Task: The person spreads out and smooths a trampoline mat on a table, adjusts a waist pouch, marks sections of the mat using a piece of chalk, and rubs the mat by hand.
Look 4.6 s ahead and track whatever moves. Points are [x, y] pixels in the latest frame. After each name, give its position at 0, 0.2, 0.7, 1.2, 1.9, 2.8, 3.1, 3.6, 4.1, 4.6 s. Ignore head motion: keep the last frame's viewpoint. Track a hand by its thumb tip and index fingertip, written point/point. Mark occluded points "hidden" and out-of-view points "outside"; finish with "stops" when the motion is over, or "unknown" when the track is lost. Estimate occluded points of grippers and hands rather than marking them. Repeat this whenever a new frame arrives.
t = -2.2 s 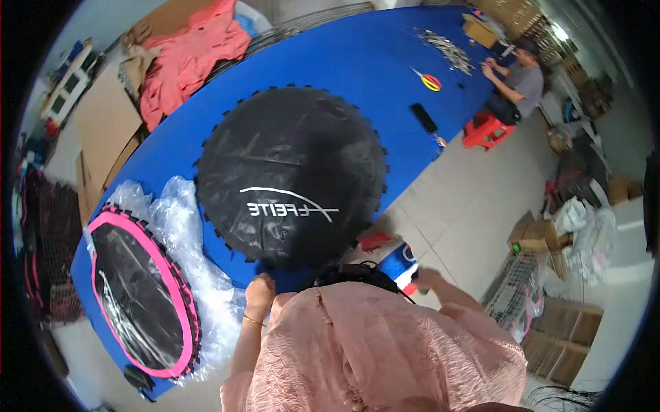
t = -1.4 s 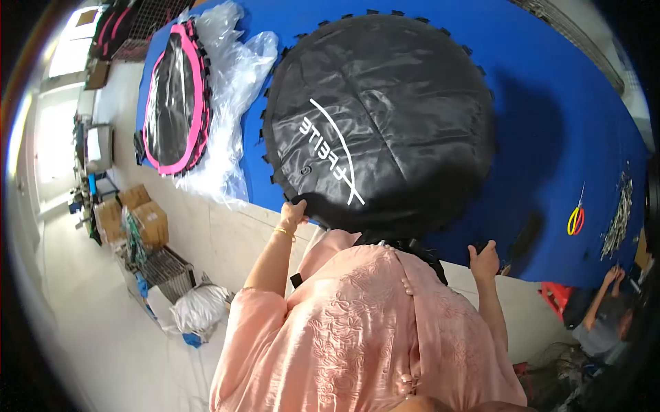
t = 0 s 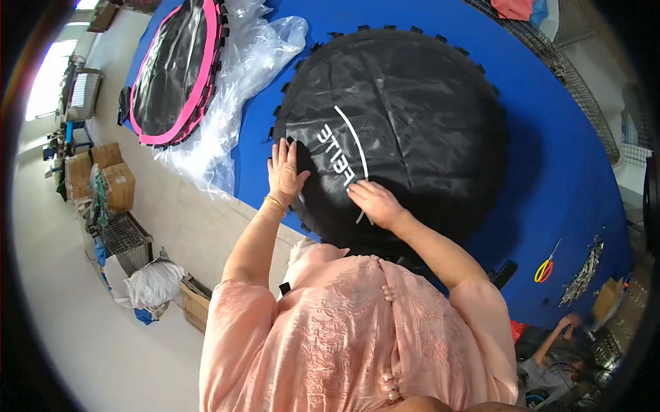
left hand: [306, 174]/[293, 141] [304, 171]/[293, 131] [310, 173]/[299, 127] [308, 174]/[297, 124] [307, 175]/[298, 125] [312, 172]/[300, 124] [310, 188]/[303, 157] [322, 163]/[318, 137] [317, 169]/[314, 144] [313, 177]/[311, 154]
right hand: [360, 202]/[353, 192] [359, 201]/[351, 192] [342, 130]/[340, 125] [340, 131]/[338, 126] [477, 113]/[481, 110] [403, 197]/[398, 186] [387, 233]/[383, 222] [454, 212]/[454, 201] [438, 226]/[445, 211] [438, 226]/[445, 211]

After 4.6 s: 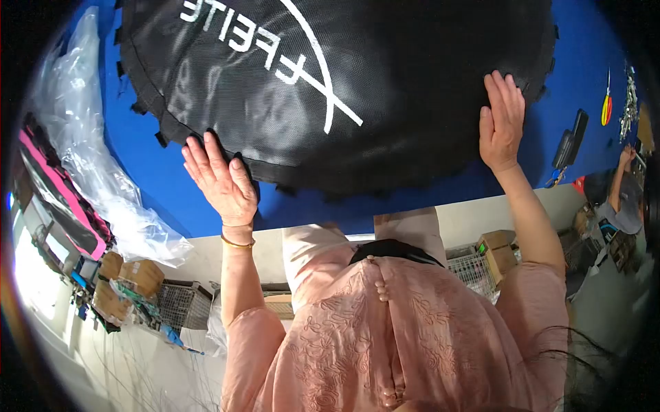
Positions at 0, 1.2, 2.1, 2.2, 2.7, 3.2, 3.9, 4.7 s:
left hand: [237, 157]/[208, 131] [247, 170]/[211, 153] stops
right hand: [488, 106]/[487, 76] [449, 159]/[449, 139] [286, 127]/[285, 103] [352, 59]/[358, 37] [267, 71]/[281, 22] [447, 18]/[471, 2] [398, 167]/[403, 148] [418, 175]/[419, 143]

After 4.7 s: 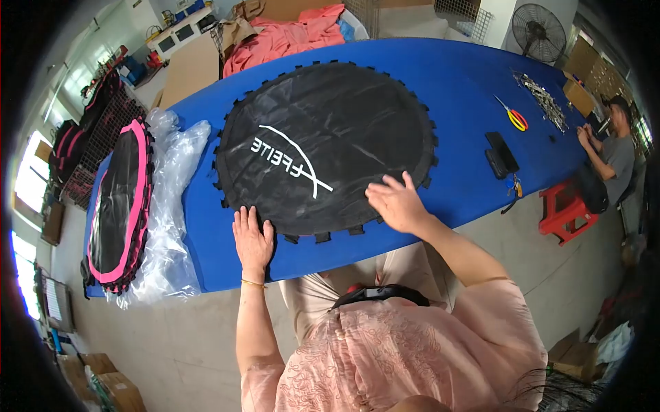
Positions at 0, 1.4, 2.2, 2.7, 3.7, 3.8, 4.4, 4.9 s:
right hand: [372, 203]/[370, 193] [286, 223]/[282, 206] [387, 116]/[396, 107] [372, 169]/[374, 160] [443, 270]/[440, 280] [439, 292]/[439, 296] [446, 263]/[444, 267] [455, 190]/[455, 194]

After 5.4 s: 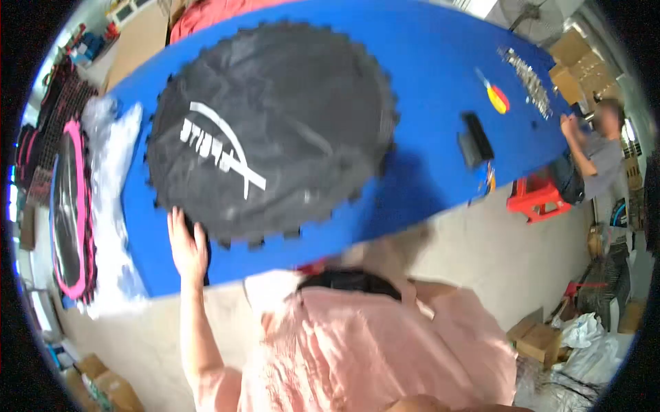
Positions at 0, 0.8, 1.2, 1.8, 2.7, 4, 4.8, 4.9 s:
small black loop: [308, 196] [334, 153] [297, 202] [323, 172] [323, 172] [323, 172] hidden hidden
left hand: [195, 226]/[180, 211] [264, 243]/[253, 222] stops
right hand: [405, 253]/[407, 251] [346, 177]/[343, 162] [305, 221]/[297, 204] [337, 197]/[330, 168] [361, 261]/[335, 266] [355, 220]/[350, 212] [319, 138]/[325, 121] [307, 132]/[313, 114]

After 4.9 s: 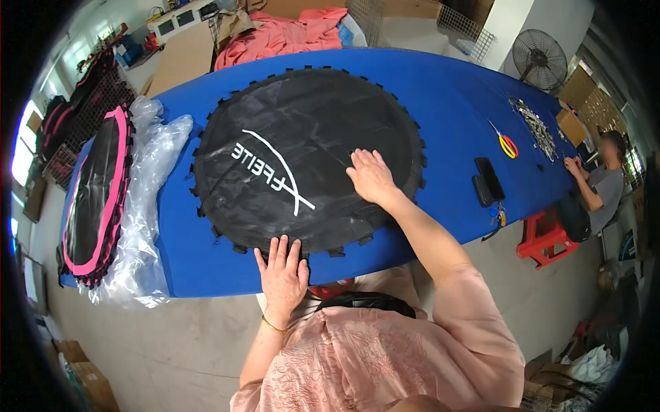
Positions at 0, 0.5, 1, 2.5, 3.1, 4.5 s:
right hand: [350, 169]/[355, 154] [291, 169]/[292, 158] [266, 190]/[262, 177] [336, 239]/[328, 226] [370, 209]/[368, 195] [338, 216]/[334, 203]

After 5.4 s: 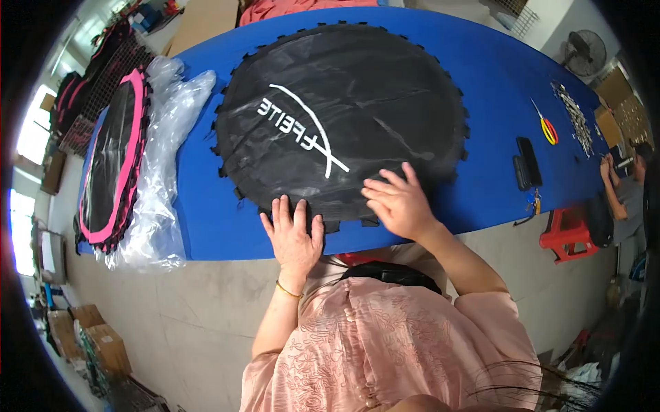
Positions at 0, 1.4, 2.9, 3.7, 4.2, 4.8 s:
left hand: [318, 218]/[301, 201] [316, 218]/[301, 202] [363, 209]/[342, 184] [313, 200]/[298, 180] [280, 184]/[279, 171] [281, 191]/[280, 180]
right hand: [372, 204]/[368, 191] [350, 214]/[346, 199] [429, 166]/[430, 155] stops

